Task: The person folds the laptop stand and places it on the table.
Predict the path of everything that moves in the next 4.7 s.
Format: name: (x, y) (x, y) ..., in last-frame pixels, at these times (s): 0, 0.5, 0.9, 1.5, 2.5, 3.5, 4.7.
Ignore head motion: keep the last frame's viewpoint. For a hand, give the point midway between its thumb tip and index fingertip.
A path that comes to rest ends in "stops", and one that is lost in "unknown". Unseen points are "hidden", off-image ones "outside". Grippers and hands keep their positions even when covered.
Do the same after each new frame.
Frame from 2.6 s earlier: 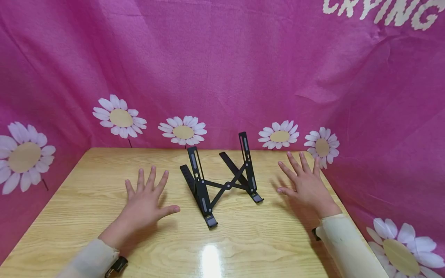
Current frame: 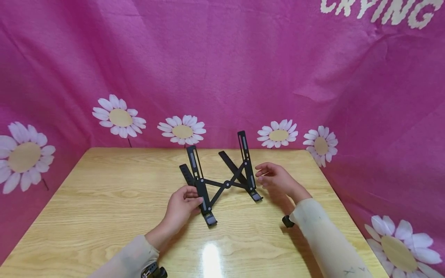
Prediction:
black folding laptop stand: (225, 185) (225, 184) (226, 184) (225, 184) (219, 184) (216, 180) (216, 176)
left hand: (205, 192) (205, 193) (204, 193) (203, 191) (195, 183) (197, 181) (203, 181)
right hand: (259, 171) (257, 172) (254, 173) (254, 174) (250, 178) (243, 181) (236, 182)

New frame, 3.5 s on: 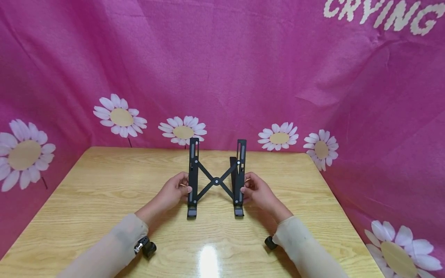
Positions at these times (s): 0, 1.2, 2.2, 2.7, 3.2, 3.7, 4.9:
left hand: (197, 182) (203, 182) (212, 183) (212, 183) (212, 183) (212, 184) (211, 197)
right hand: (243, 183) (236, 184) (229, 184) (226, 185) (223, 185) (224, 185) (225, 146)

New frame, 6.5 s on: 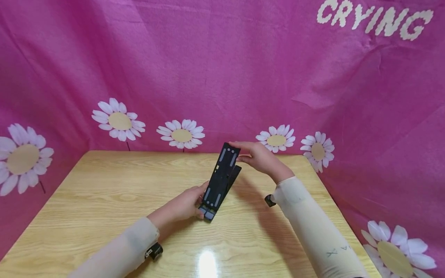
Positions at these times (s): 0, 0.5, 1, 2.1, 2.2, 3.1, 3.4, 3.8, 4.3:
black folding laptop stand: (220, 181) (223, 181) (223, 182) (213, 186) (213, 186) (211, 191) stops
left hand: (212, 195) (215, 201) (213, 199) (197, 197) (196, 197) (216, 169) (227, 159) (233, 157) (233, 159)
right hand: (234, 152) (235, 152) (239, 153) (231, 159) (230, 159) (242, 178) (246, 186) stops

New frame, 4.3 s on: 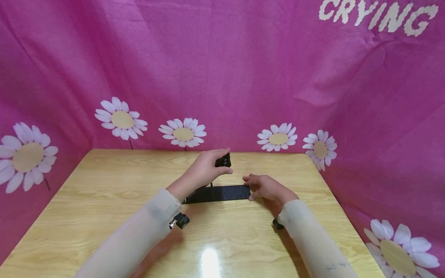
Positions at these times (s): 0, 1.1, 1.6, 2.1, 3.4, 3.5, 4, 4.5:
left hand: (234, 157) (231, 159) (229, 160) (227, 159) (221, 162) stops
right hand: (247, 187) (246, 198) (246, 198) (245, 199) (234, 206) (232, 206) (229, 207) (226, 207)

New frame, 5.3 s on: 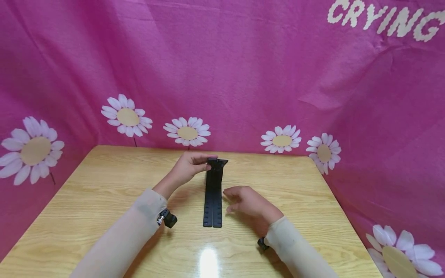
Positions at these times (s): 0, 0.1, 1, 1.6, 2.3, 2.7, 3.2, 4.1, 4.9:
left hand: (217, 160) (216, 161) (211, 171) (214, 178) (215, 175) (214, 171) (216, 168) (216, 175) (214, 182)
right hand: (227, 198) (228, 195) (228, 175) (224, 178) (224, 177) (225, 173) (224, 170) (224, 176) (221, 182)

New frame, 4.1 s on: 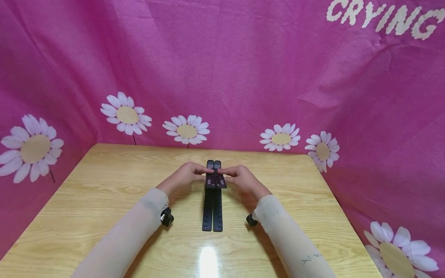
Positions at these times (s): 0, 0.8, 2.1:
left hand: (215, 173) (214, 180) (211, 186)
right hand: (223, 174) (220, 180) (220, 184)

